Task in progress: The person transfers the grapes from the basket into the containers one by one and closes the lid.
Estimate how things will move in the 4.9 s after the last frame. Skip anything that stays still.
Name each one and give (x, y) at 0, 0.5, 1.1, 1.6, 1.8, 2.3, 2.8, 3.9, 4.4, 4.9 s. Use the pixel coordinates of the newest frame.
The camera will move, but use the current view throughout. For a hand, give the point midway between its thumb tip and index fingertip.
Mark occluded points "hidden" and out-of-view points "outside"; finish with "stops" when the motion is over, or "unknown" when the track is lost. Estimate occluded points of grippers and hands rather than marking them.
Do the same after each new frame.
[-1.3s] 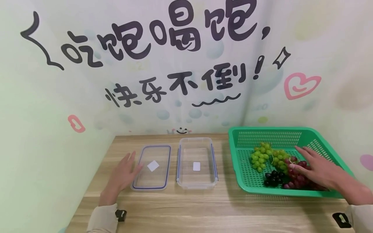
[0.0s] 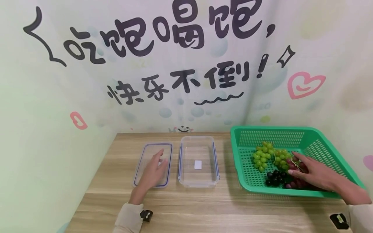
bunch of red grapes: (296, 177) (296, 177) (296, 177) (296, 177) (296, 177) (295, 175) (295, 176) (284, 162) (274, 153) (260, 150)
left hand: (165, 154) (173, 154) (179, 155) stops
right hand: (289, 162) (289, 162) (289, 162) (288, 163) (288, 164) (287, 165) (287, 164) (288, 144) (281, 138) (265, 134)

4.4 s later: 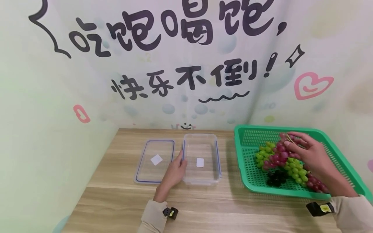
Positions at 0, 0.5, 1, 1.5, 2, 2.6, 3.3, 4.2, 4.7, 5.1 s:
bunch of red grapes: (278, 154) (264, 150) (254, 148) (250, 146) (246, 143) (235, 141) (218, 142) (203, 145) (199, 148) (196, 150)
right hand: (286, 139) (270, 134) (258, 131) (253, 128) (249, 125) (237, 122) (219, 125) (204, 129) (200, 132) (197, 134)

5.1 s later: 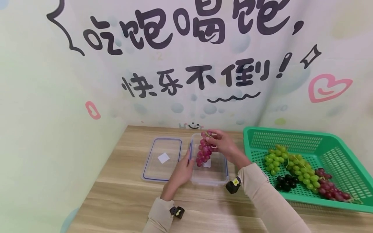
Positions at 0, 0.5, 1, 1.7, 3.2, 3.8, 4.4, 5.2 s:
bunch of red grapes: (204, 150) (201, 154) stops
right hand: (205, 135) (201, 139) (201, 140) (203, 141) (213, 132) (238, 126) (257, 131) (276, 142)

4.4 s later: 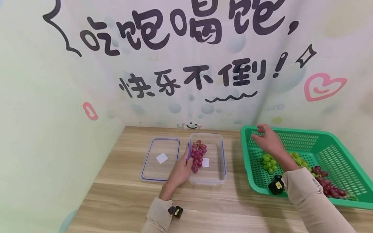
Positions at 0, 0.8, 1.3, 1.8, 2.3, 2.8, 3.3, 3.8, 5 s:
bunch of green grapes: (269, 162) (269, 162) (269, 162) (269, 162) (271, 161) (269, 161) (265, 159) (263, 156) (261, 149)
right hand: (254, 130) (273, 141) (276, 143) (272, 146) (270, 148) (268, 151) (266, 149) (265, 146) (263, 137)

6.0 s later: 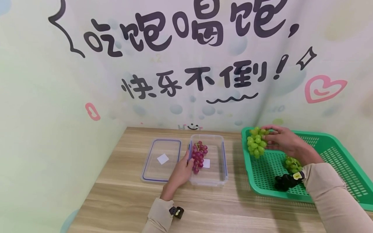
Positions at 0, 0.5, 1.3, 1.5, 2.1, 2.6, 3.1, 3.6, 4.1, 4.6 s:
bunch of green grapes: (256, 142) (256, 139) (250, 138) (247, 136) (241, 136) (234, 137) (228, 139) (223, 142) (218, 144) (215, 149)
right hand: (260, 133) (259, 130) (253, 128) (250, 127) (244, 127) (237, 129) (230, 131) (225, 135) (221, 136) (217, 140)

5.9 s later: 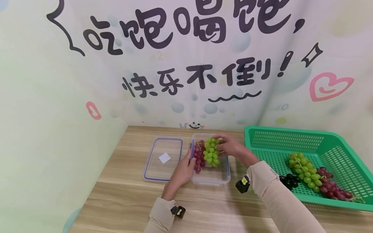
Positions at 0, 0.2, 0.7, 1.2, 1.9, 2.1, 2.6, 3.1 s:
right hand: (213, 143) (212, 144) (211, 145) (215, 141) (222, 137) (223, 137) (234, 133) (246, 130)

